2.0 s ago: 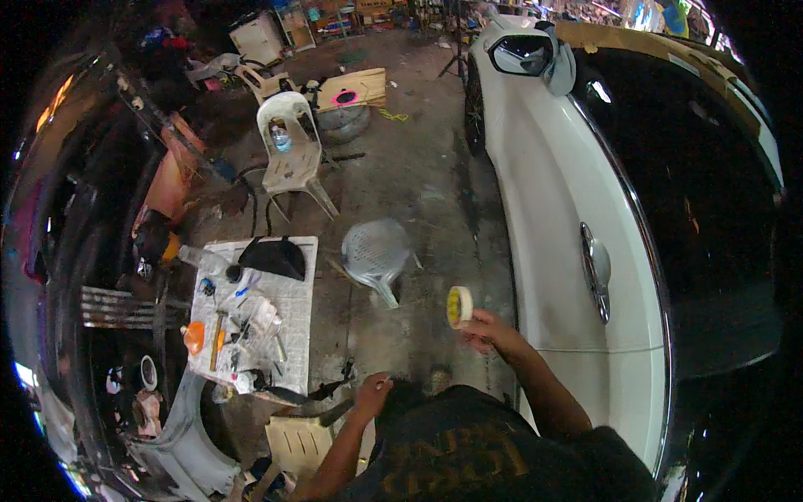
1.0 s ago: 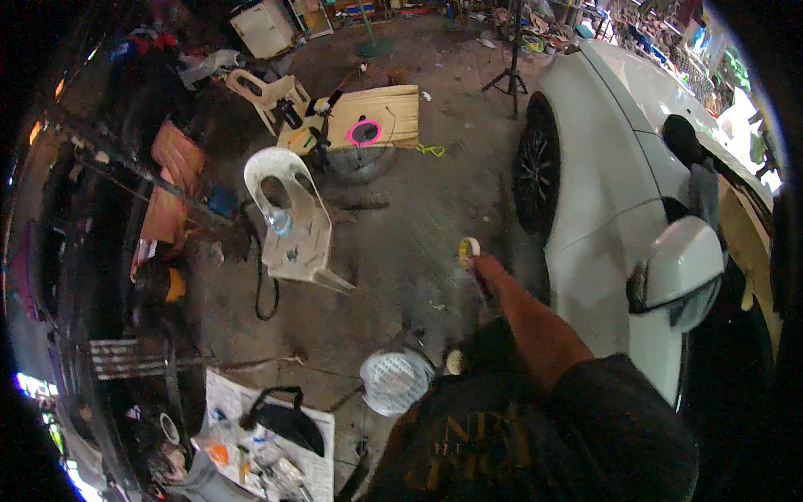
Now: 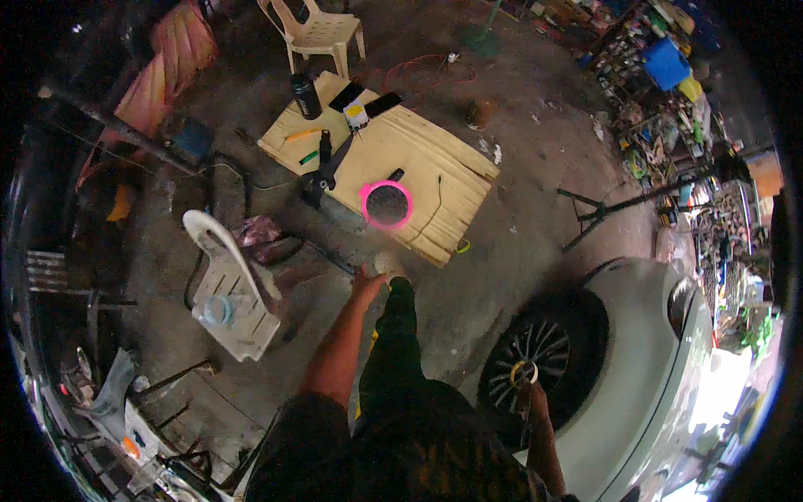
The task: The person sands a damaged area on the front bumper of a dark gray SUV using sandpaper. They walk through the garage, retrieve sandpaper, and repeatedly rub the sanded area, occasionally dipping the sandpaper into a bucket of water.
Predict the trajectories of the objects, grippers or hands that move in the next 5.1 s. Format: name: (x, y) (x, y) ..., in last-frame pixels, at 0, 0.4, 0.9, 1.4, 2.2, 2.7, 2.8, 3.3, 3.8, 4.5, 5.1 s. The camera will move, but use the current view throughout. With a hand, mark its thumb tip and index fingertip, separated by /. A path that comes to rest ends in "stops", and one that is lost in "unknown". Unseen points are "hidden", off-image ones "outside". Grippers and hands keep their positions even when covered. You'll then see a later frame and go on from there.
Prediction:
masking tape roll: (523, 374) (515, 308) (506, 294) (503, 270) (501, 279) (501, 297) (496, 292) (495, 296) (485, 276) (488, 281) (511, 209)
gray sandpaper sheet: (526, 414) hidden hidden hidden hidden hidden hidden (515, 325) (500, 301) (495, 310) (548, 231)
round pink mirror: (386, 205) (386, 205) (406, 185) (411, 187) (410, 198) stops
left hand: (386, 273)/(363, 265) (384, 221)/(366, 213) (396, 227)/(395, 230) (409, 225)/(406, 227) (364, 186)/(353, 173) (362, 187)/(349, 176) (362, 187)/(351, 173) (348, 179)/(331, 163) (348, 193)/(344, 189) (414, 184)/(419, 182) (406, 381)/(396, 380)
right hand: (528, 382)/(521, 385) (516, 318)/(517, 323) (511, 297)/(511, 300) (505, 278)/(508, 284) (506, 283)/(507, 291) (506, 306)/(507, 309) (501, 301)/(502, 304) (502, 312)/(496, 307) (488, 279)/(490, 293) (492, 284)/(489, 295) (518, 211)/(519, 218)

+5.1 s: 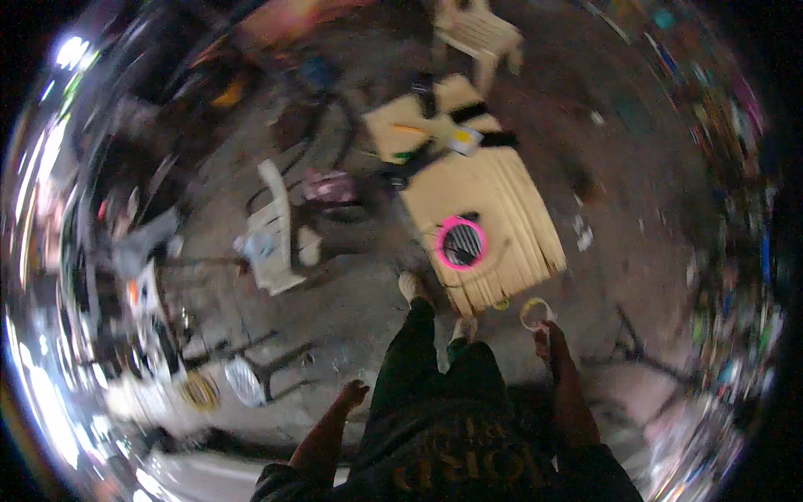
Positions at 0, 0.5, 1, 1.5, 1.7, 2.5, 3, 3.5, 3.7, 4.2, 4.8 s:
masking tape roll: (536, 314) (366, 300) (244, 416) (214, 442) (208, 453) (200, 462) (166, 432) (144, 409) (137, 401) (116, 393) hidden
gray sandpaper sheet: (552, 354) (420, 314) (253, 402) (212, 424) (211, 428) (194, 432) (165, 435) (143, 428) (140, 420) (132, 417) (128, 421)
left hand: (367, 389)/(362, 382) (366, 418)/(384, 410) (339, 442)/(350, 441) (209, 451)/(210, 440) (203, 456)/(204, 451) (196, 455)/(197, 452) (166, 441)/(169, 437) (145, 434)/(144, 428) (140, 423)/(143, 420) (133, 418)/(133, 418) (127, 421)/(130, 423)
right hand: (540, 320)/(538, 325) (375, 298)/(379, 306) (243, 410)/(251, 416) (210, 437)/(219, 439) (204, 433)/(213, 436) (182, 420)/(189, 428) (155, 422)/(161, 426) (142, 428)/(145, 427) (135, 399)/(136, 398) (115, 393)/(116, 393) (132, 379)/(133, 379)

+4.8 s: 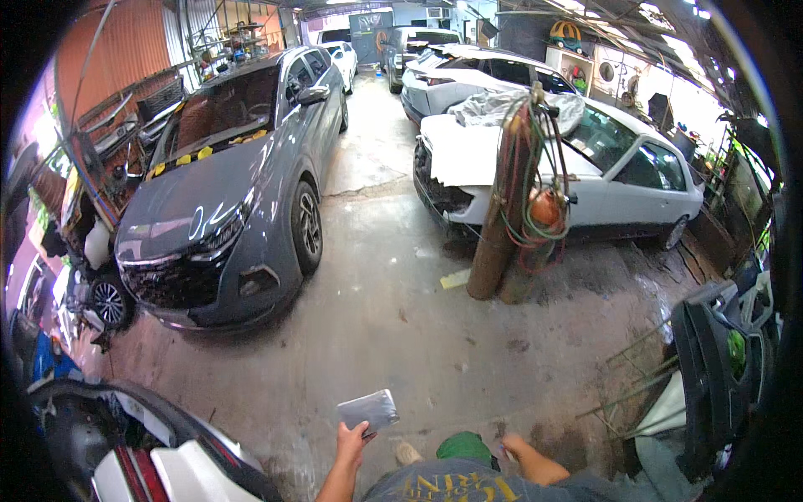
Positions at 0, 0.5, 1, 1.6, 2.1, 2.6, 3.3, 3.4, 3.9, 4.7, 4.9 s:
masking tape roll: hidden hidden (408, 192) (401, 153) (398, 133) hidden hidden hidden hidden hidden hidden
gray sandpaper sheet: (368, 412) (380, 257) (349, 203) (366, 141) (357, 130) (375, 104) (369, 97) (371, 92) (373, 85) stops
left hand: (367, 423)/(358, 416) (373, 260)/(372, 263) (343, 202)/(340, 207) (361, 141)/(361, 143) (355, 129)/(354, 131) (372, 104)/(372, 105) (367, 97)/(366, 97) (368, 92)/(367, 92) (374, 83)/(376, 84) stops
right hand: (499, 444)/(498, 445) (497, 352)/(502, 359) (409, 187)/(408, 191) (437, 209)/(439, 212) (394, 136)/(394, 137) (419, 147)/(421, 148) (397, 103)/(397, 105) (398, 106)/(399, 107) (406, 107)/(407, 108) (400, 93)/(400, 93) (400, 91)/(400, 91)

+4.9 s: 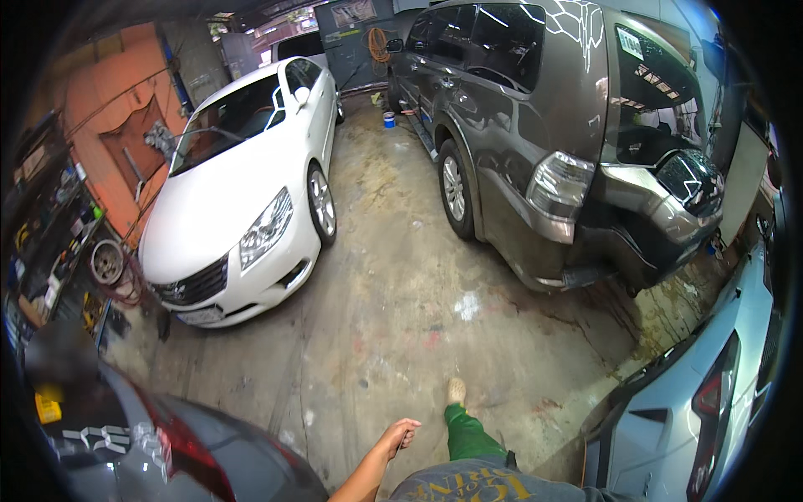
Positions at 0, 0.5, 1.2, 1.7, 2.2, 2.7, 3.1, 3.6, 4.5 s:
masking tape roll: hidden hidden (380, 135) (365, 97) (358, 86) (360, 79) (356, 75) (356, 69) hidden
gray sandpaper sheet: (387, 448) (359, 273) (347, 139) (353, 101) (346, 89) (349, 82) (350, 77) (348, 71) hidden
left hand: (412, 428)/(416, 426) (388, 328)/(385, 343) (362, 134)/(363, 134) (360, 100)/(361, 99) (353, 87)/(353, 87) (356, 80)/(356, 80) (353, 77)/(353, 77) (354, 70)/(353, 70) (355, 66)/(354, 66)
right hand: (555, 487)/(557, 490) (455, 265)/(453, 267) (379, 138)/(378, 138) (365, 97)/(364, 98) (355, 87)/(355, 88) (359, 79)/(359, 80) (355, 73)/(354, 74) (355, 68)/(355, 69) (360, 63)/(360, 63)

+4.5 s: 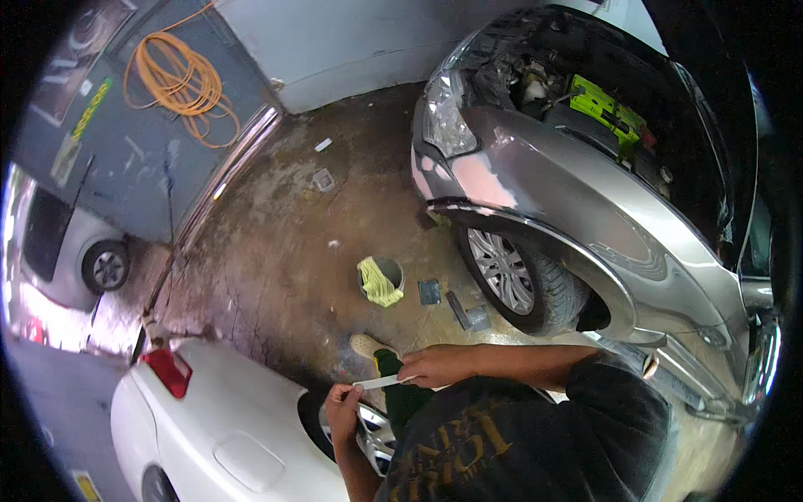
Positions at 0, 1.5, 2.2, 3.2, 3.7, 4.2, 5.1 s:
gray sandpaper sheet: hidden (440, 118) (453, 126) (453, 129) (452, 132) (441, 118) (435, 107)
strip of masking tape: (378, 383) (465, 147) (475, 155) (476, 159) (475, 161) (477, 161) (468, 160)
left hand: (352, 379)/(350, 385) (477, 139)/(480, 129) (486, 152)/(491, 141) (487, 157)/(491, 146) (487, 158)/(490, 147) (469, 149)/(483, 156) (453, 132)/(476, 156)
right hand: (408, 375)/(392, 368) (429, 169)/(454, 157) (440, 159)/(463, 158) (445, 163)/(467, 162) (444, 163)/(467, 163) (445, 162)/(465, 167) (423, 161)/(438, 169)

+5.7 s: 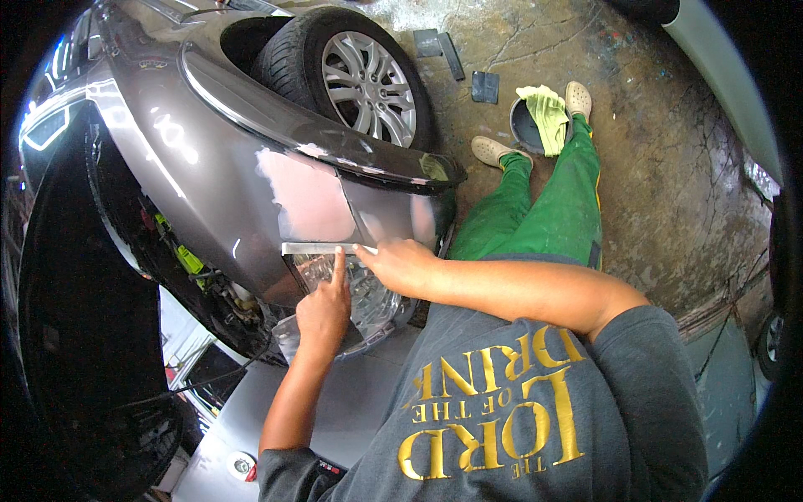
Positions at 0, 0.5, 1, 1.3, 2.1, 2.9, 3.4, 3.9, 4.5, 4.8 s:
masking tape roll: hidden hidden hidden hidden (389, 272) (526, 257) (595, 247) (595, 269) (607, 289) (621, 260)
gray sandpaper sheet: (291, 336) (306, 327) (302, 321) (302, 317) (292, 289) (293, 287) (304, 310) (306, 308) (312, 304) (413, 319)
left hand: (346, 290)/(335, 250) (359, 286)/(356, 248) (356, 280)/(354, 246) (352, 279)/(358, 245) (346, 260)/(362, 233) (350, 265)/(369, 240) (360, 272)/(352, 243) (316, 257)/(292, 227) (318, 256)/(288, 229) (414, 281)/(399, 257)
right hand: (379, 263)/(365, 247) (384, 265)/(383, 256) (385, 257)/(381, 235) (384, 256)/(384, 249) (388, 259)/(374, 252) (395, 275)/(397, 268) (588, 229)/(590, 232) (598, 248)/(597, 259) (614, 272)/(609, 280) (615, 266)/(615, 257)

